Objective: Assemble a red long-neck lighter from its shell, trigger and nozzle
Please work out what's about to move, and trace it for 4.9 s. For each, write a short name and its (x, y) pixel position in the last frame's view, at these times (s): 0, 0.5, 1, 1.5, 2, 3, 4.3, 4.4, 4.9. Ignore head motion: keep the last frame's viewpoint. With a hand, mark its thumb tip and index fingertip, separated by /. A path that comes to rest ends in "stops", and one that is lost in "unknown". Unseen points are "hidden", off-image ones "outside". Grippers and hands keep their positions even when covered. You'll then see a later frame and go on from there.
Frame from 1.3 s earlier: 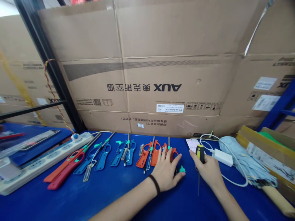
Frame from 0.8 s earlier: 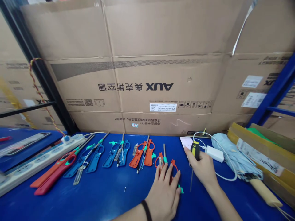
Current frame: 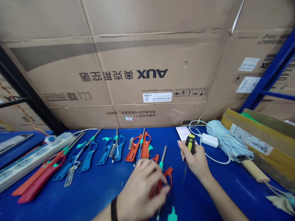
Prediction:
black and yellow screwdriver: (188, 157) (191, 165) (189, 169) (188, 167) (184, 167) stops
red lighter shell half: (162, 189) (162, 189) (162, 189) (162, 189) (162, 189) (162, 189) (158, 192) (158, 192) (155, 192)
green plastic trigger: (173, 215) (173, 215) (173, 215) (173, 215) (173, 215) (173, 215) (176, 192) (176, 193) (175, 168)
metal nozzle with green collar and wires: (161, 165) (161, 165) (161, 165) (161, 165) (161, 165) (161, 164) (160, 164) (160, 165) (161, 158)
clear plastic gas tank: (153, 169) (151, 169) (149, 169) (146, 174) (142, 167) (136, 171) (126, 191) stops
left hand: (167, 186)/(167, 183) (156, 166)/(156, 169) (151, 173)/(146, 175) (147, 173)/(146, 177) (146, 169)/(143, 169) (139, 174)/(138, 177) outside/(163, 202) outside/(163, 204) (157, 187)/(161, 190)
right hand: (179, 141)/(185, 159) (176, 151)/(182, 154) (176, 157)/(184, 157) (172, 154)/(179, 152) (161, 196)/(157, 192) (160, 169)/(159, 172) (179, 202)/(175, 194) (180, 200)/(176, 194) (169, 160)/(165, 159)

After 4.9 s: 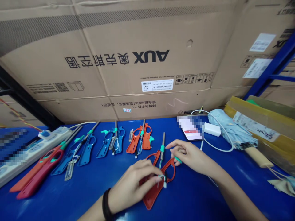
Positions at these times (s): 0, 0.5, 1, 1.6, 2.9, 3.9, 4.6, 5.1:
red lighter shell half: (150, 169) (150, 169) (150, 191) (154, 193) stops
red lighter shell half: (158, 184) (157, 184) (164, 190) (167, 189) stops
green plastic trigger: (177, 159) (166, 160) (164, 163) (161, 168) (159, 189) (166, 184) (157, 192) (158, 189)
metal nozzle with green collar and wires: (162, 149) (157, 143) (156, 144) (156, 144) (154, 144) (150, 145) stops
left hand: (160, 179)/(164, 180) (146, 155)/(148, 162) (151, 160)/(147, 168) (154, 171)/(148, 166) (156, 173)/(156, 169) (158, 173)/(156, 167) (156, 174)/(157, 169) (158, 179)/(156, 172)
right hand: (171, 151)/(167, 150) (157, 169)/(157, 164) (158, 194)/(147, 190) (164, 174)/(158, 154) (156, 189)/(164, 175) (164, 185)/(164, 177) (157, 193)/(160, 188) (157, 189)/(166, 186)

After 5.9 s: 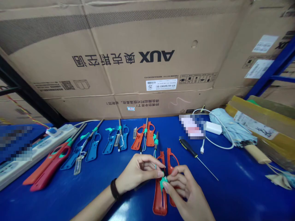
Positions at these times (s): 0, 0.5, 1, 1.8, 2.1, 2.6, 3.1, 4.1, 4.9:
green plastic trigger: (164, 182) (165, 181) (175, 182) (171, 146) hidden hidden hidden hidden hidden
metal nozzle with green collar and wires: (156, 142) (157, 142) (157, 140) (154, 137) (163, 139) (175, 131) (175, 132) (175, 132) (177, 133)
left hand: (164, 176)/(164, 170) (163, 163)/(166, 162) (162, 162)/(164, 157) (144, 148)/(149, 147) (152, 158)/(156, 158) (148, 145)/(151, 142) (154, 153)/(156, 149) (154, 158)/(157, 147) (155, 163)/(160, 146)
right hand: (166, 180)/(173, 177) (166, 181)/(172, 180) (175, 178)/(174, 176) (163, 136)/(163, 143) (159, 139)/(164, 146) (169, 132)/(165, 132) (169, 132)/(165, 132) (169, 131)/(169, 137) (171, 130)/(176, 142)

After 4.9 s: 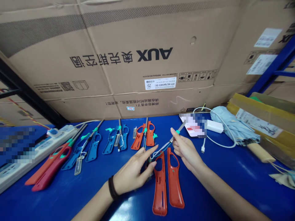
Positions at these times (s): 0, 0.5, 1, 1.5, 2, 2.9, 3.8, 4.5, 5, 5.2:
green plastic trigger: hidden hidden hidden hidden (175, 167) (167, 190) (163, 187) (160, 185) (159, 183) (158, 182)
metal nozzle with green collar and wires: (177, 133) (170, 135) (173, 130) (164, 140) (164, 140) (163, 141) (162, 142) (160, 141) (159, 141) (158, 140)
left hand: (154, 163)/(159, 146) (163, 174)/(173, 163) (159, 165)/(159, 145) (161, 169)/(162, 160) (162, 168)/(161, 159) (164, 173)/(166, 165) (162, 176)/(165, 169) (163, 172)/(165, 170) (163, 170)/(163, 167) (162, 170)/(162, 168)
right hand: (171, 129)/(176, 141) (166, 131)/(172, 142) (169, 128)/(175, 139) (163, 140)/(171, 146) (176, 168)/(173, 158) (167, 187)/(170, 177) (164, 182)/(170, 171) (162, 181)/(168, 176) (160, 180)/(167, 179) (160, 179)/(167, 177)

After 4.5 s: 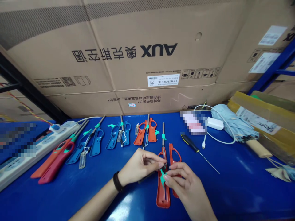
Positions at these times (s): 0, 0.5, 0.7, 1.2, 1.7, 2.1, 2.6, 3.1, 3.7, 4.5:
green plastic trigger: (163, 177) (162, 175) (161, 175) (163, 173) (163, 179) (170, 171) (170, 170) (170, 172) stops
metal nozzle with green collar and wires: (163, 137) (161, 136) (161, 136) (160, 135) (160, 135) (159, 134) stops
left hand: (166, 165)/(168, 164) (166, 164)/(165, 161) (165, 163)/(165, 162) (165, 166)/(167, 157) (168, 167)/(167, 162) (163, 159)/(163, 156) (167, 164)/(168, 162) (161, 154)/(163, 154) (165, 164)/(174, 159) (168, 159)/(170, 159)
right hand: (165, 174)/(170, 169) (163, 173)/(170, 172) (163, 172)/(169, 170) (166, 166)/(169, 162) (161, 174)/(165, 157) (170, 163)/(168, 153) (169, 162)/(168, 160) (169, 164)/(167, 161) (173, 170)/(174, 164) (168, 177)/(168, 162)

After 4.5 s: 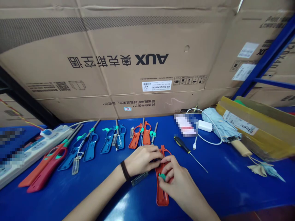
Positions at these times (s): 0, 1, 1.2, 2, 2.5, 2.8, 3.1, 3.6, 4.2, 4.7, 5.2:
green plastic trigger: (162, 176) (161, 167) (161, 165) (162, 163) (162, 163) (162, 163) (162, 163) (163, 164) (162, 166) (163, 167) (163, 157)
left hand: (161, 161)/(163, 161) (166, 157)/(165, 154) (165, 156)/(163, 145) (166, 152)/(162, 154) (167, 155)/(161, 155) (166, 154)/(165, 151) (165, 152)/(164, 154) (165, 152)/(166, 156) (168, 156)/(167, 158) (168, 155)/(167, 159) (167, 152)/(165, 149)
right hand: (162, 179)/(161, 164) (161, 165)/(164, 152) (162, 162)/(167, 150) (163, 158)/(169, 147) (163, 160)/(169, 149) (165, 160)/(169, 155) (165, 161)/(168, 157) (167, 162)/(169, 161) (165, 163)/(167, 158) (165, 162)/(171, 157) (166, 161)/(171, 155)

